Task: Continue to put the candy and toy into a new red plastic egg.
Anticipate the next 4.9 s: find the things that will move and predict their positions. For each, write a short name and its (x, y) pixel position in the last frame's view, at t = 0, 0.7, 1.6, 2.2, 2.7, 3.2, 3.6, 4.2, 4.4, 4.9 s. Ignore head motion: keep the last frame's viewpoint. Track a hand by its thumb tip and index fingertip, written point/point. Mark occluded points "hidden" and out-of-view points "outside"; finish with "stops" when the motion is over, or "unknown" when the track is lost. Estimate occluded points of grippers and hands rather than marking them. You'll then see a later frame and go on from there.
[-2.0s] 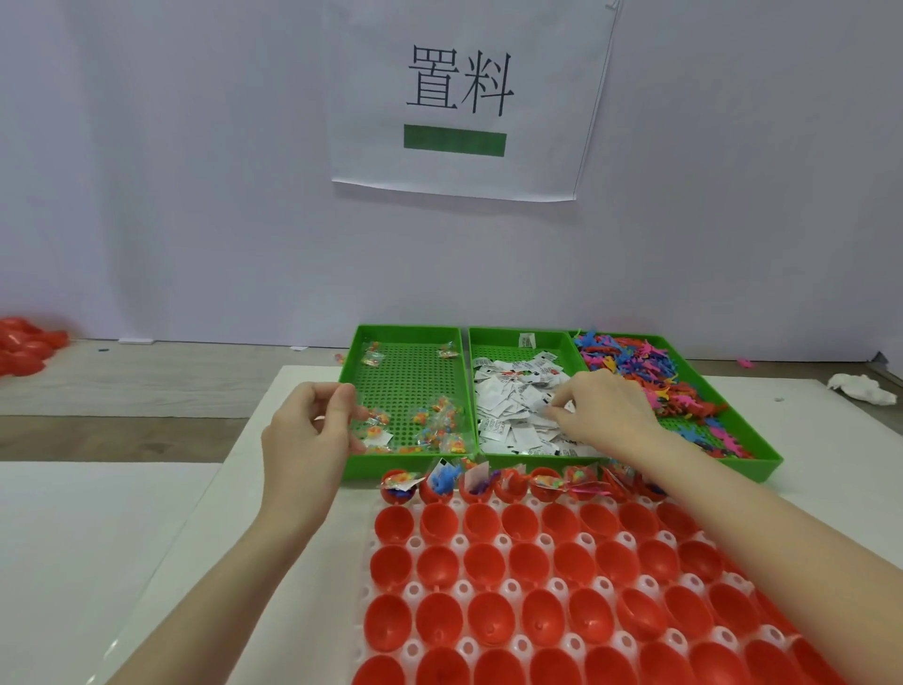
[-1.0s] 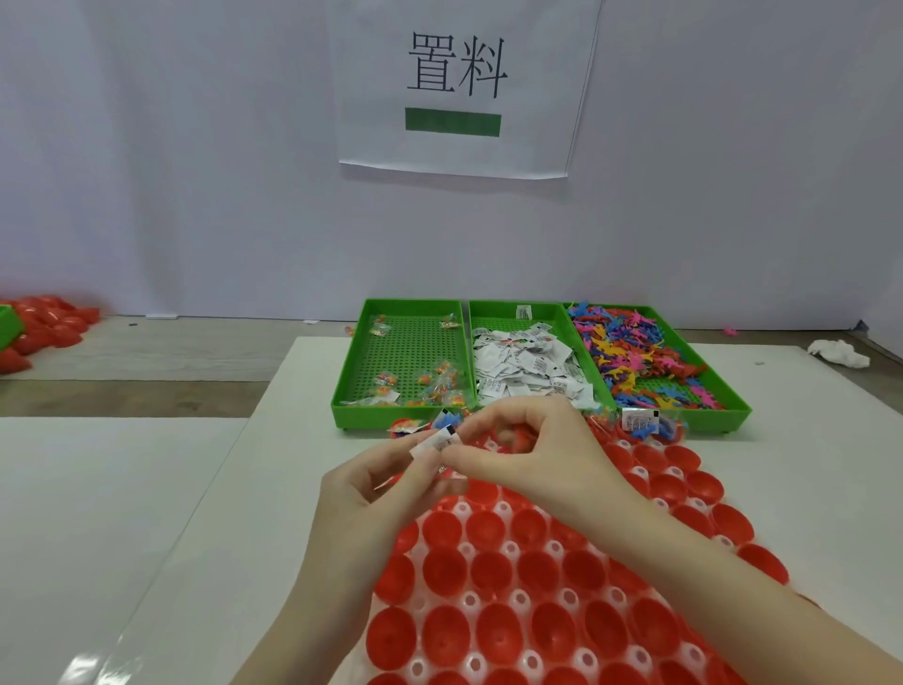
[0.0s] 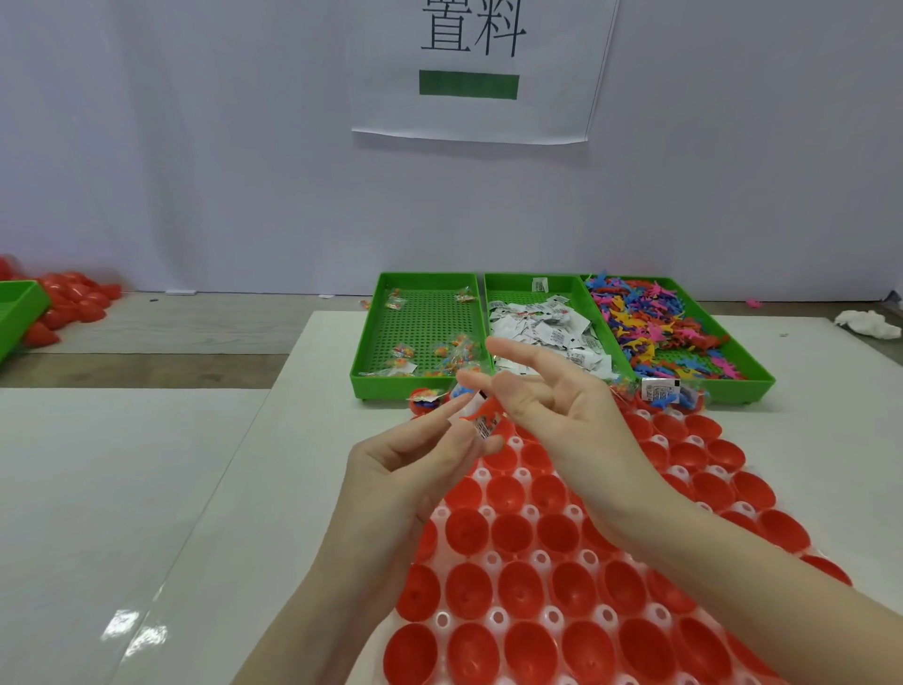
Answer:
white paper label: (478, 414) hidden (430, 443) stops
red plastic toy: (490, 411) hidden hidden (420, 464) (420, 464) (420, 464) (420, 464) (420, 464) (420, 464) hidden
white paper label: hidden hidden hidden hidden hidden hidden hidden hidden (546, 321) (495, 386)
clear-wrapped candy: hidden hidden hidden hidden (466, 348) (432, 320) (422, 360) (446, 357) (453, 354) hidden
left hand: (471, 428)/(487, 386) (412, 410)/(410, 391) (429, 466)/(408, 437) (452, 331)/(447, 334) (471, 349)/(459, 358) (418, 308)/(429, 319) (417, 348)/(422, 359) (443, 338)/(456, 351) (453, 335)/(452, 387) (495, 335)/(522, 380)
right hand: (500, 369)/(476, 336) (399, 406)/(393, 382) (411, 440)/(393, 413) (660, 312)/(656, 319) (651, 371)/(658, 367) (674, 354)/(677, 354) (643, 306)/(616, 308) (572, 333)/(582, 337) (535, 315)/(541, 327) (469, 359)/(486, 384)

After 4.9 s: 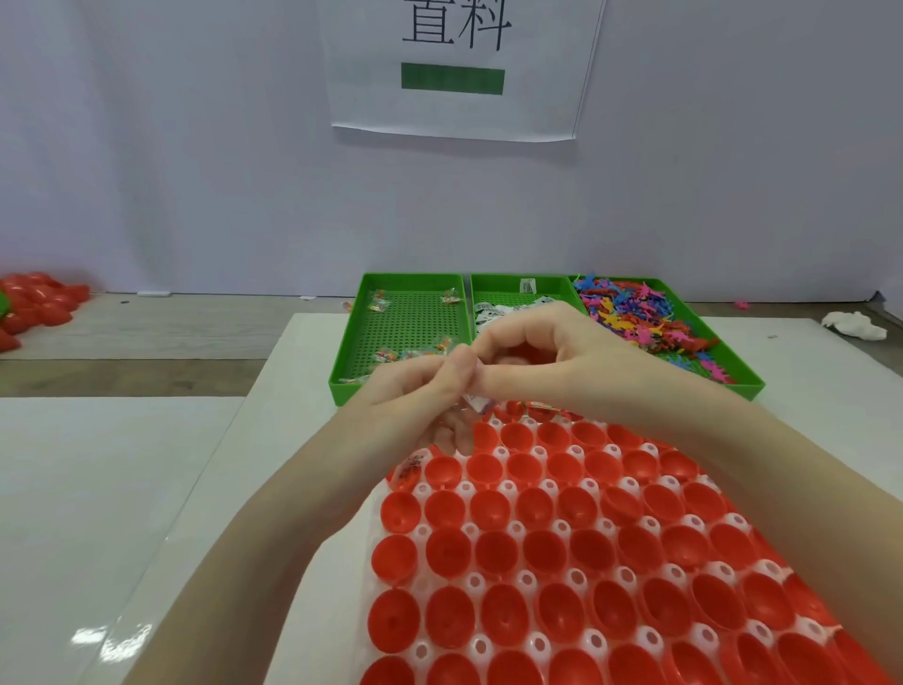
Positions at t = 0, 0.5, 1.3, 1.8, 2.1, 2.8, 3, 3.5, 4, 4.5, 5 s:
white paper label: (476, 400) (463, 365) (467, 357) (474, 382) (454, 354) (442, 467) (441, 465) (439, 462) (444, 468) stops
orange-red plastic toy: hidden (551, 333) (519, 331) (488, 399) (453, 370) hidden hidden hidden (452, 478) stops
left hand: (475, 346)/(505, 392) (488, 372)/(497, 398) (480, 359)/(478, 413) (482, 396)/(499, 410) (446, 363)/(481, 357) (430, 450)/(424, 452) (431, 451)/(423, 450) (434, 454)/(425, 452) (398, 396)/(395, 393) (410, 358)/(395, 343) (382, 317)/(386, 330)
right hand: (448, 371)/(466, 398) (464, 356)/(461, 347) (511, 344)/(485, 312) (481, 389)/(445, 365) (448, 354)/(442, 351) (439, 455)/(430, 458) (447, 462)/(435, 462) (440, 453)/(420, 428) (550, 311)/(561, 326) (653, 371)/(672, 355) (676, 341)/(692, 342)

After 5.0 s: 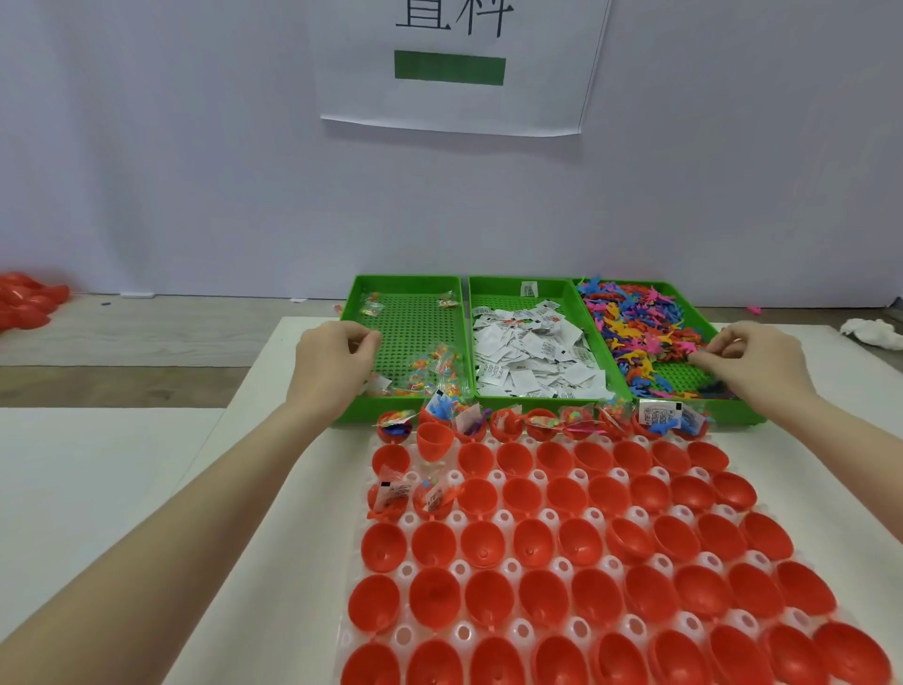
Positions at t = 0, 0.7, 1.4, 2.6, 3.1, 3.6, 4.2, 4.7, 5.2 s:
white paper label: hidden hidden (543, 306) (548, 328) (478, 425) (479, 407) (493, 420) (497, 435) (477, 461)
blue plastic toy: hidden hidden hidden hidden (575, 395) (557, 366) (515, 424) (503, 430) (476, 452)
left hand: (372, 324)/(376, 337) (370, 325)/(372, 335) (360, 345)/(357, 350) (465, 381)/(495, 358) (479, 391)/(543, 403) (506, 437)/(487, 389) (520, 459)/(519, 434) (498, 442)/(512, 408) (463, 445)/(467, 412)
right hand: (687, 351)/(705, 353) (536, 345)/(541, 321) (548, 285)/(556, 297) (540, 287)/(545, 335) (462, 391)/(480, 394) (544, 364)/(504, 308) (516, 407)/(479, 338) (490, 426)/(482, 366) (481, 440)/(461, 434)

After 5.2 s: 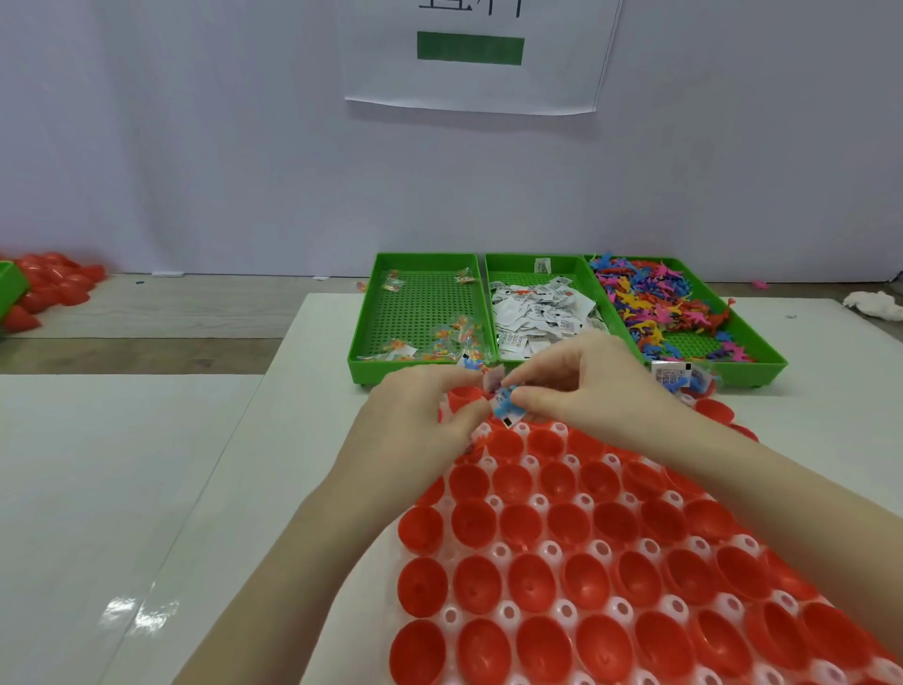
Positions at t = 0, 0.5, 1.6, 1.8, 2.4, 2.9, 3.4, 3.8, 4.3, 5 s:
blue plastic toy: (505, 403) (500, 445) (507, 448) stops
white paper label: hidden hidden hidden hidden hidden hidden (553, 323) (559, 296) (543, 317) (575, 310)
pink plastic toy: hidden hidden hidden hidden (686, 311) (677, 303) (663, 290) (647, 274) (661, 330) (620, 298)
clear-wrapped candy: hidden hidden hidden hidden hidden (437, 296) (465, 319) (510, 337) hidden hidden
left hand: (495, 394)/(497, 367) (456, 384)/(465, 375) (456, 344)/(449, 311) (416, 322)/(413, 313) (400, 316)/(394, 319) (430, 282)/(441, 277) (476, 312)/(474, 304) (501, 330)/(519, 325) (545, 319)/(567, 316) (583, 308)/(596, 291)
right hand: (509, 392)/(491, 387) (492, 446)/(486, 433) (645, 344)/(645, 313) (643, 347)/(638, 325) (698, 303)/(682, 295) (548, 321)/(568, 330) (545, 309)/(568, 308) (561, 288)/(560, 304) (564, 297)/(540, 289) (632, 289)/(595, 285)

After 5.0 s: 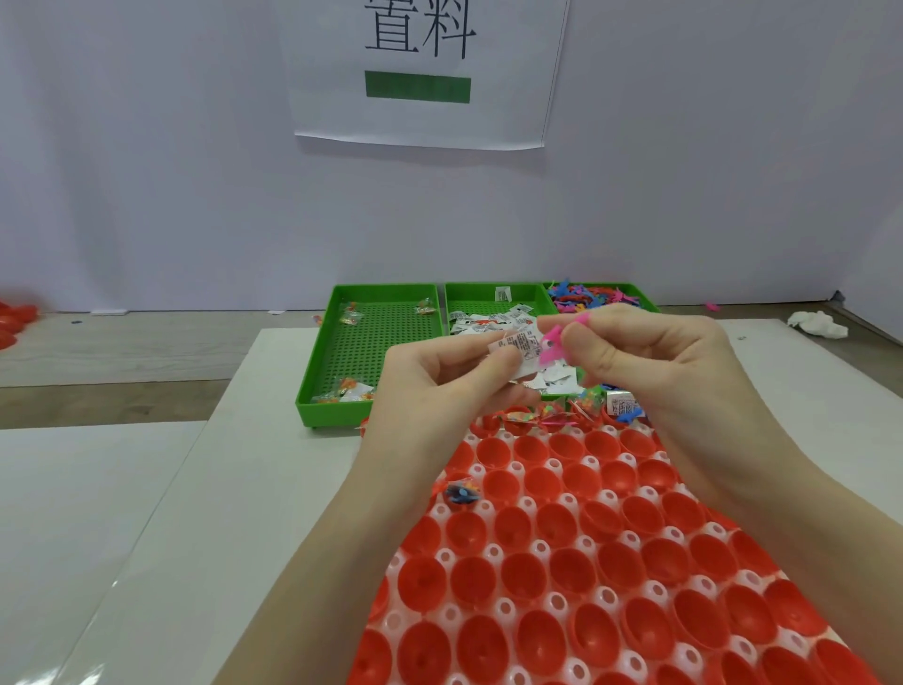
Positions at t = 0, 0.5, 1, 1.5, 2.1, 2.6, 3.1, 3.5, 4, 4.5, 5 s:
white paper label: (521, 349) (531, 357) (516, 390) (500, 477) (509, 473) stops
pink plastic toy: (559, 340) (555, 353) (525, 366) (507, 467) (502, 485) stops
lime green plastic toy: hidden hidden hidden hidden hidden hidden (644, 370) (670, 336) hidden hidden hidden
clear-wrapped candy: hidden hidden hidden hidden hidden hidden hidden (355, 385) (346, 351) (359, 328) (380, 336)
left hand: (524, 351)/(536, 332) (531, 376)/(550, 349) (519, 376)/(533, 364) (464, 371)/(460, 378) (376, 362)/(367, 359) (378, 373)/(372, 389) (349, 401)/(363, 387) (355, 402)/(364, 387) (341, 341)/(346, 330) (367, 313)/(348, 304) (391, 321)/(379, 318)
right hand: (564, 336)/(531, 330) (573, 356)/(554, 342) (502, 377)/(509, 350) (491, 479)/(498, 468) (562, 333)/(571, 347) (597, 369)/(592, 318) (635, 369)/(634, 361) (675, 313)/(639, 313) (585, 320)/(554, 330) (519, 367)/(530, 366) (514, 375)/(536, 364)

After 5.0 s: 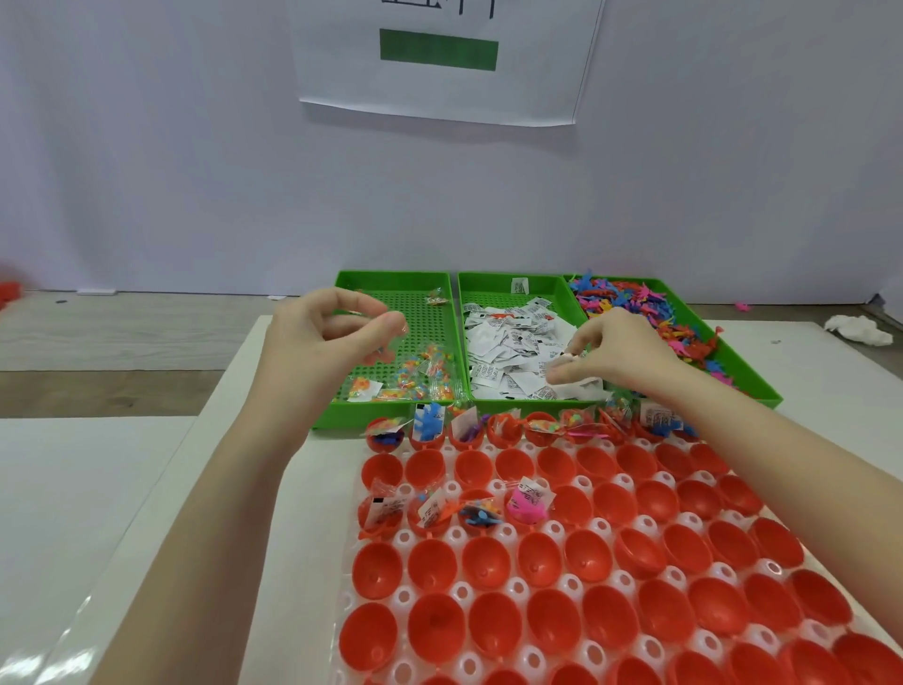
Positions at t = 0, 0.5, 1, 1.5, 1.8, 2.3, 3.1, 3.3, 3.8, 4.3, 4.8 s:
white paper label: (560, 367) (561, 367) (560, 375) (583, 384) (589, 384) (582, 380) (571, 475) (564, 477) (569, 483) (574, 489) (574, 489)
lime green plastic toy: hidden hidden (647, 323) (628, 340) (612, 363) (598, 387) (578, 476) (567, 488) (563, 495) (569, 500) (569, 500)
clear-wrapped candy: (391, 332) (544, 392) (571, 396) hidden hidden hidden hidden hidden hidden hidden hidden
left hand: (404, 315)/(390, 311) (550, 367)/(556, 370) (570, 367)/(585, 364) (582, 367)/(605, 365) (582, 370)/(620, 362) (588, 391)/(617, 349) (570, 421)/(572, 400) (568, 423)/(562, 399) (420, 325)/(428, 327) (384, 373)/(374, 398) (385, 388)/(384, 393)
right hand: (535, 377)/(560, 366) (551, 414)/(567, 396) (574, 377)/(548, 323) (644, 375)/(605, 278) (638, 366)/(608, 326) (599, 368)/(601, 297) (566, 458)/(572, 476) (557, 479)/(555, 484) (569, 495)/(555, 452) (642, 386)/(648, 374) (649, 329)/(665, 316)

